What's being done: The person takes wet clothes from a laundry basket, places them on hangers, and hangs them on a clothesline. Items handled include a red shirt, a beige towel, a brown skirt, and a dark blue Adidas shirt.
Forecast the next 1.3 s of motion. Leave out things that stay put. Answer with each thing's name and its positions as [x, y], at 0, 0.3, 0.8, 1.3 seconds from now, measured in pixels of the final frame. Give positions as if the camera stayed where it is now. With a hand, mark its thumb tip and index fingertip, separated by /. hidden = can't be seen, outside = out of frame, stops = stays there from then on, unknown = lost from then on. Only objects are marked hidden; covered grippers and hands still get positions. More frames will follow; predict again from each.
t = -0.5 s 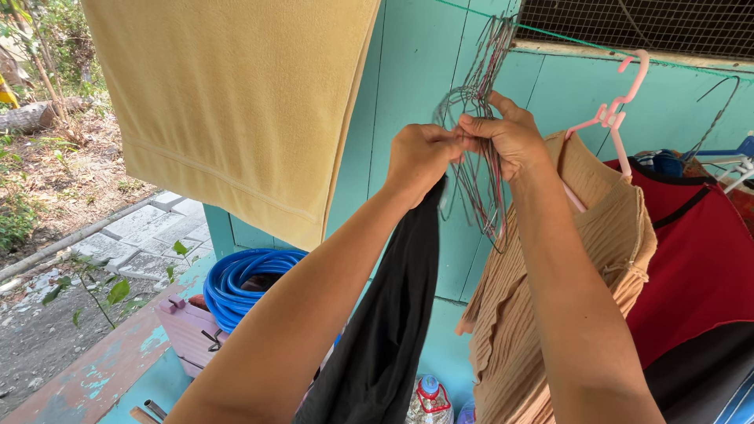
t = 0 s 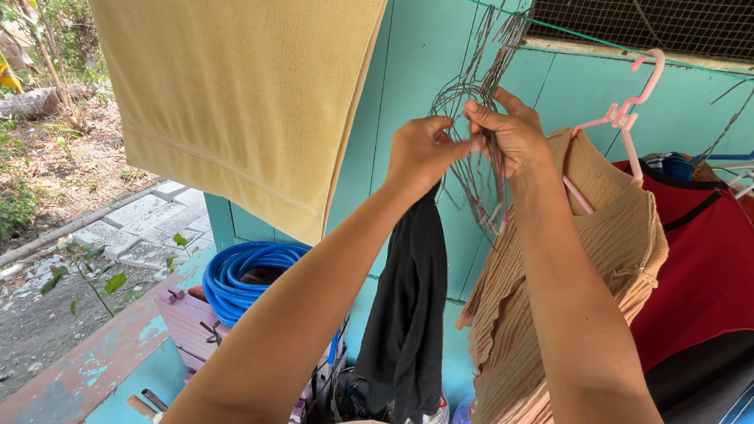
black garment: [406, 309] [405, 307] [366, 317] [383, 322]
left hand: [473, 143]/[450, 116] [477, 149]/[489, 109] [447, 145]/[449, 145] [474, 141]/[457, 140]
right hand: [471, 102]/[486, 87] [475, 96]/[494, 83] [472, 111]/[502, 90] [463, 107]/[484, 83]

